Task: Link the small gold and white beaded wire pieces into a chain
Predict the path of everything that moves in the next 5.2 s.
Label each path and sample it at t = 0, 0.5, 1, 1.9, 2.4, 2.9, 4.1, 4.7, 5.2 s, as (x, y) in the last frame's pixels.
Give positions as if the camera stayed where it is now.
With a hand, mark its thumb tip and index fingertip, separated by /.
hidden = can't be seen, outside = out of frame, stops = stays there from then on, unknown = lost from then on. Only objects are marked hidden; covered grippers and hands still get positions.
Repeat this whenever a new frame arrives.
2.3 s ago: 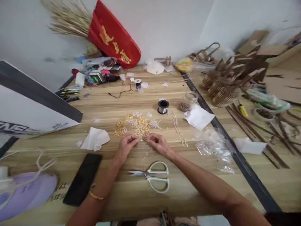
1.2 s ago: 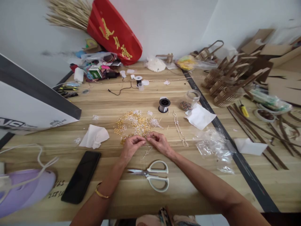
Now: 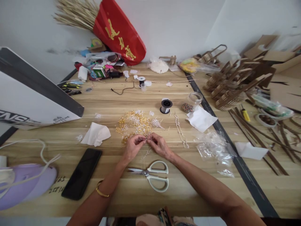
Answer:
left hand: (146, 142)/(146, 140) (146, 142)/(147, 142) (146, 143)/(146, 143) (142, 136)/(141, 136) (144, 138)/(144, 138) (145, 140)/(144, 138) (146, 141)/(145, 142) stops

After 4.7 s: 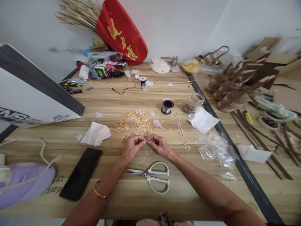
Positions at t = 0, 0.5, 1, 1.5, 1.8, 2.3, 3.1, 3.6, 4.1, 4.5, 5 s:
right hand: (148, 142)/(148, 143) (148, 142)/(149, 143) (148, 142)/(149, 144) (148, 143)/(148, 144) (148, 144)/(148, 145) (148, 142)/(148, 144) (151, 146)/(151, 149) (150, 146)/(151, 148) (148, 143)/(148, 146) stops

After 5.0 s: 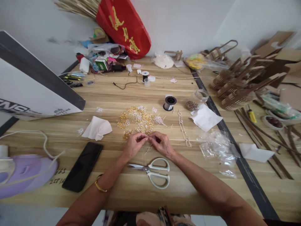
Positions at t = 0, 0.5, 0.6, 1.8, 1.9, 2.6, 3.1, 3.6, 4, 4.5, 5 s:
left hand: (148, 139)/(149, 139) (147, 138)/(148, 137) (147, 137)/(147, 137) (148, 138)/(148, 137) (148, 138)/(148, 137) (148, 138)/(148, 137) (149, 138)/(148, 137) (150, 138)/(149, 138) (150, 139)/(149, 138) (149, 136)/(148, 138) (144, 134)/(142, 135)
right hand: (149, 139)/(149, 141) (149, 138)/(149, 140) (150, 139)/(149, 141) (151, 140)/(151, 143) (151, 141)/(151, 143) (151, 140)/(151, 143) (151, 141)/(151, 143) (151, 140)/(150, 143) (150, 139)/(150, 141) (149, 138)/(149, 141) (154, 131)/(153, 136)

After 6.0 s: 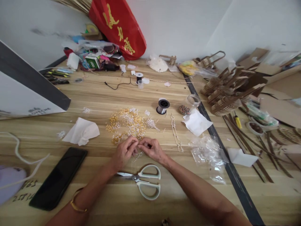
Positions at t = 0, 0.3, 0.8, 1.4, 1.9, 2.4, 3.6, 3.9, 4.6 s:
right hand: (139, 146)/(140, 149) (140, 143)/(141, 146) (141, 141)/(141, 143) (150, 146)/(144, 138) (147, 148)/(143, 150) (143, 148)/(139, 148) (158, 139)/(156, 135) (157, 145)/(154, 146) (139, 149)/(137, 150)

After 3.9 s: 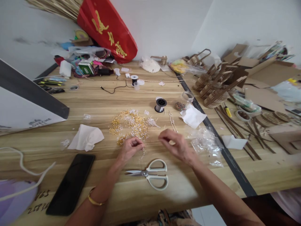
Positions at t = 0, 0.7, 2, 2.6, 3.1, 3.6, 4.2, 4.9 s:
right hand: (161, 140)/(159, 141) (145, 146)/(144, 148) (148, 142)/(144, 140) (148, 144)/(144, 143) (146, 146)/(143, 144) (146, 146)/(144, 144) (147, 144)/(145, 142) (147, 143)/(145, 142)

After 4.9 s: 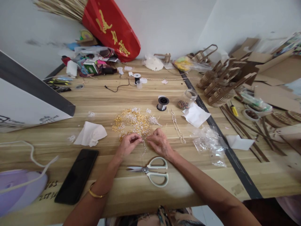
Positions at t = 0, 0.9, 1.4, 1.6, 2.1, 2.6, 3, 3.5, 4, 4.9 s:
left hand: (143, 140)/(142, 140) (141, 141)/(140, 141) (143, 139)/(141, 138) (143, 139)/(141, 139) (146, 142)/(144, 142) (147, 143)/(141, 142) (147, 145)/(144, 142) (146, 142)/(144, 142) (143, 138)/(141, 138) (146, 144)/(147, 145)

